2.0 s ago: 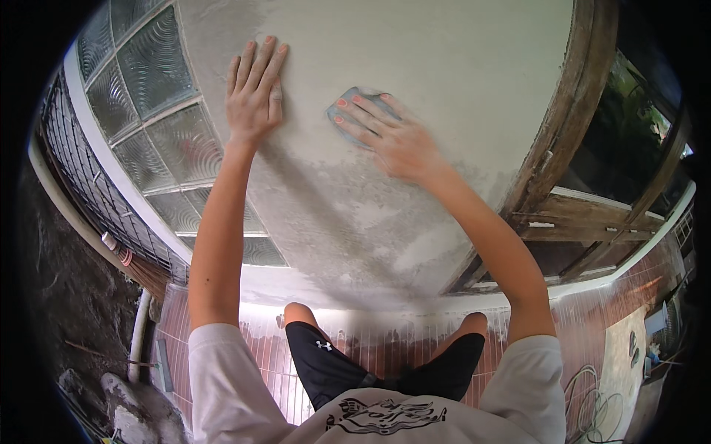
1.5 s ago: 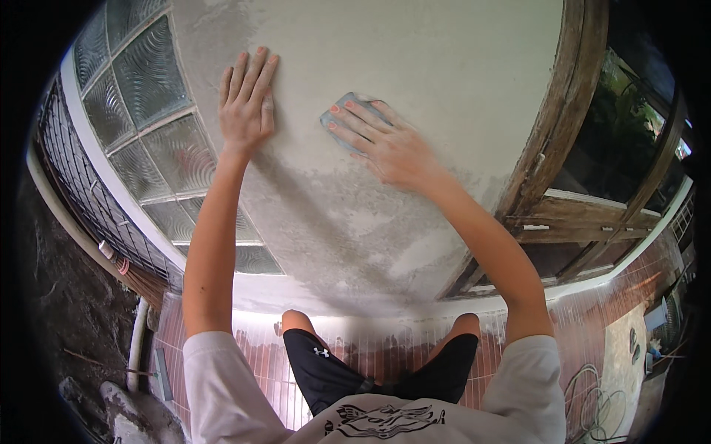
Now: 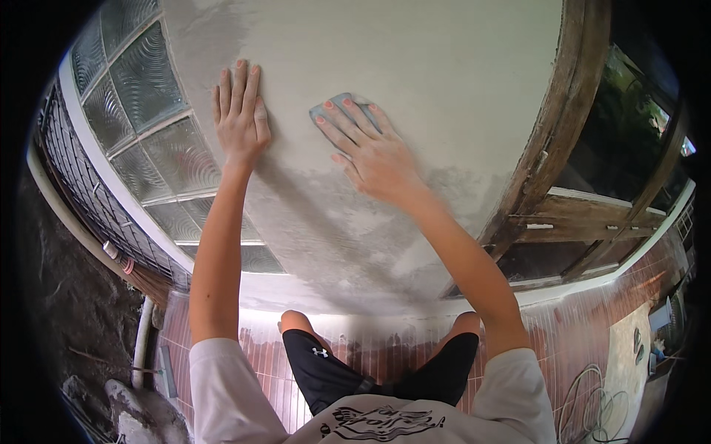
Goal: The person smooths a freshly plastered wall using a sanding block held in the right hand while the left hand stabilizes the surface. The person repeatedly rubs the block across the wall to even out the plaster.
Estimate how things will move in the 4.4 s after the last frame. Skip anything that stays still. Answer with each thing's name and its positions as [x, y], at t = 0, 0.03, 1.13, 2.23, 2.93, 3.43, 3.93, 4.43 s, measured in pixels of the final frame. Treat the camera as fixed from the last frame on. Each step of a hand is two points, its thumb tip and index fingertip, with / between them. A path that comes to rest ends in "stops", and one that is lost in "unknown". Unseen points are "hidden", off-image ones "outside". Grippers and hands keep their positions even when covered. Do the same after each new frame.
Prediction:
blue-gray sandpaper piece: [345, 120] [340, 118] [356, 113] [412, 251] [406, 154] [393, 134] [400, 138] [403, 140]
left hand: [254, 100]/[257, 66] [254, 102]/[256, 68] [251, 117]/[250, 85] [365, 156]/[379, 126] [307, 71]/[343, 48] [303, 70]/[328, 40] [302, 69]/[324, 35] [299, 69]/[320, 33]
right hand: [338, 156]/[322, 121] [334, 154]/[318, 119] [340, 145]/[332, 110] [399, 265]/[402, 237] [399, 179]/[388, 151] [404, 163]/[377, 142] [400, 167]/[377, 140] [397, 169]/[377, 140]

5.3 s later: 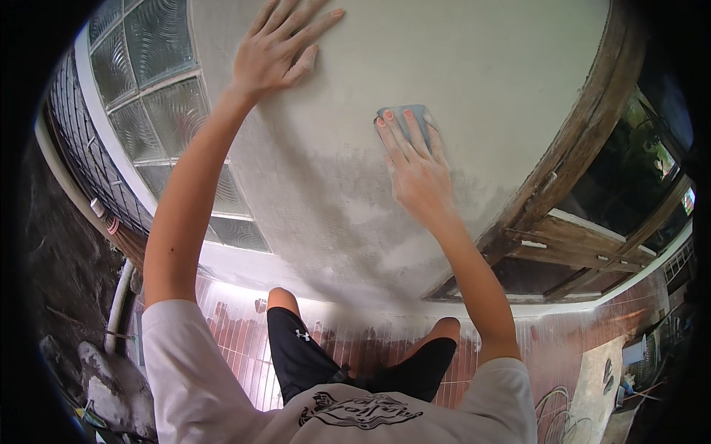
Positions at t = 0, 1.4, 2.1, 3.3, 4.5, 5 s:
blue-gray sandpaper piece: [402, 130] [400, 262] [380, 295] [406, 263] [381, 269] [376, 243]
left hand: [311, 49]/[332, 13] [363, 161]/[389, 138] [354, 256]/[358, 241] [399, 253]/[404, 241] [370, 254]/[367, 253] [359, 236]/[353, 221]
right hand: [392, 161]/[384, 127] [391, 277]/[400, 247] [387, 294]/[382, 280] [433, 249]/[426, 234] [382, 271]/[376, 248] [387, 252]/[392, 221]

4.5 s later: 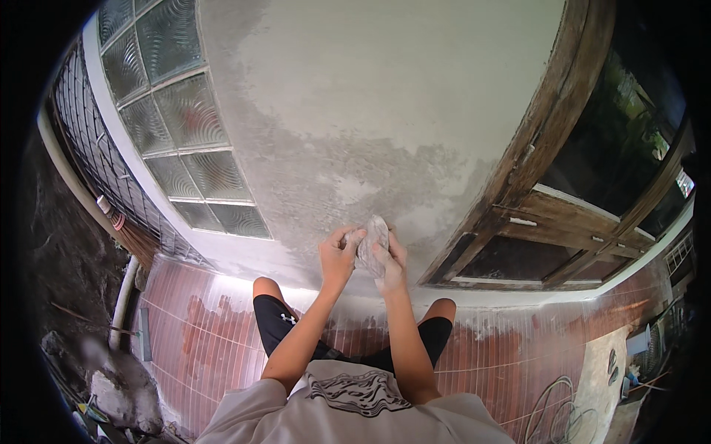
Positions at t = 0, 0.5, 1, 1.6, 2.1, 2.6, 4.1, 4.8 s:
blue-gray sandpaper piece: [373, 244] [366, 218] [401, 120] [400, 128] [397, 112] [398, 115] [401, 125] [398, 129]
left hand: [362, 230]/[360, 231] [352, 213]/[346, 201] [328, 99]/[325, 72] [332, 115]/[329, 84] unknown
right hand: [374, 245]/[368, 224] [376, 224]/[380, 197] [386, 129]/[379, 106] [368, 141]/[381, 108] [368, 130]/[378, 99] [370, 134]/[377, 102] [372, 141]/[380, 111] [359, 138]/[381, 108]

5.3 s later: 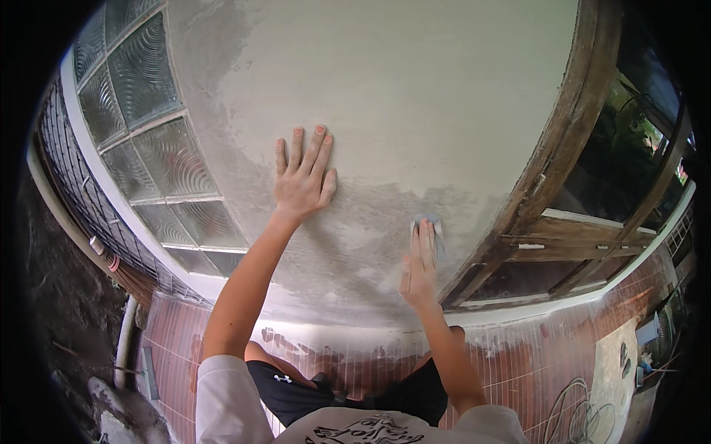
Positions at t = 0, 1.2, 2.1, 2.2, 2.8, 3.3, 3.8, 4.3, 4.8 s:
blue-gray sandpaper piece: [427, 236] [403, 137] [365, 120] [359, 122] [380, 130] [375, 120] [399, 150] [395, 142] [393, 144]
left hand: [330, 168]/[329, 133] [313, 91]/[343, 66] [303, 101]/[311, 71] [298, 101]/[308, 69] [295, 106]/[304, 70] [293, 111]/[304, 75] [290, 115]/[303, 76] [286, 118]/[298, 80] [285, 118]/[297, 82]
right hand: [404, 253]/[412, 225] [396, 163]/[381, 134] [367, 157]/[335, 134] [364, 155]/[330, 135] [374, 167]/[348, 140] [362, 163]/[346, 130] [380, 181]/[365, 152] [377, 173]/[360, 143] [378, 176]/[360, 145]

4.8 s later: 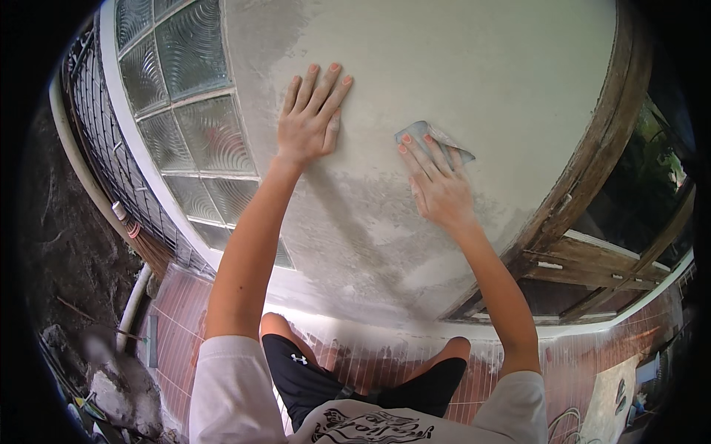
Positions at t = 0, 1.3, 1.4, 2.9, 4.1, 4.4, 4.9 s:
blue-gray sandpaper piece: [432, 148] [394, 111] [395, 112] [442, 309] [424, 345] [416, 342] [376, 235]
left hand: [332, 110]/[346, 77] [295, 152]/[286, 119] [295, 152]/[286, 120] [397, 172]/[401, 130] [428, 334]/[435, 330] [421, 348]/[425, 338] [368, 254]/[381, 213]
right hand: [414, 176]/[401, 145] [385, 150]/[365, 121] [385, 149]/[365, 121] [449, 317]/[455, 294] [434, 341]/[435, 324] [427, 335]/[433, 326] [415, 328]/[420, 314]

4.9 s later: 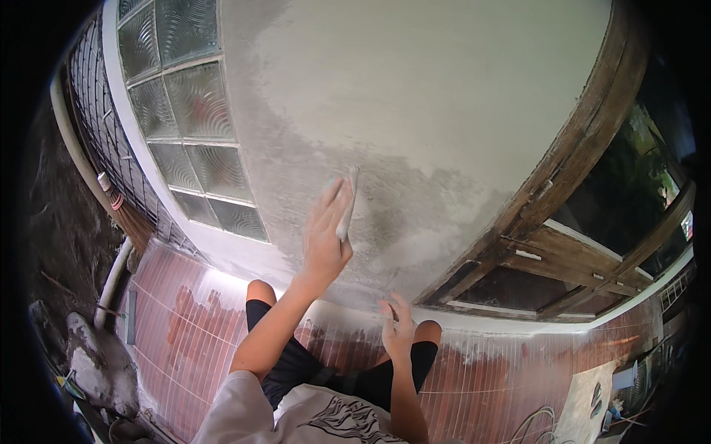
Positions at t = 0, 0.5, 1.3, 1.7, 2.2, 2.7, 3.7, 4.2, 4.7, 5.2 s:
blue-gray sandpaper piece: [348, 204] [391, 137] [394, 147] [393, 142] [357, 202] [355, 289] [355, 313] [365, 299] [434, 279] [447, 245]
left hand: [339, 224]/[353, 181] [386, 151]/[405, 122] [390, 172]/[404, 130] [391, 169]/[403, 128] [354, 222]/[354, 199] [346, 287]/[348, 277] [331, 304]/[338, 301] [355, 289]/[354, 288] [432, 172]/[448, 141] [461, 108]/[493, 101]
right hand: [386, 307]/[392, 294] [353, 305]/[353, 293] [342, 308]/[341, 295] [340, 309]/[338, 297] [343, 308]/[344, 296] [358, 304]/[351, 290] [358, 314]/[354, 304] [378, 303]/[376, 291] [429, 279]/[435, 260] [436, 250]/[447, 218]

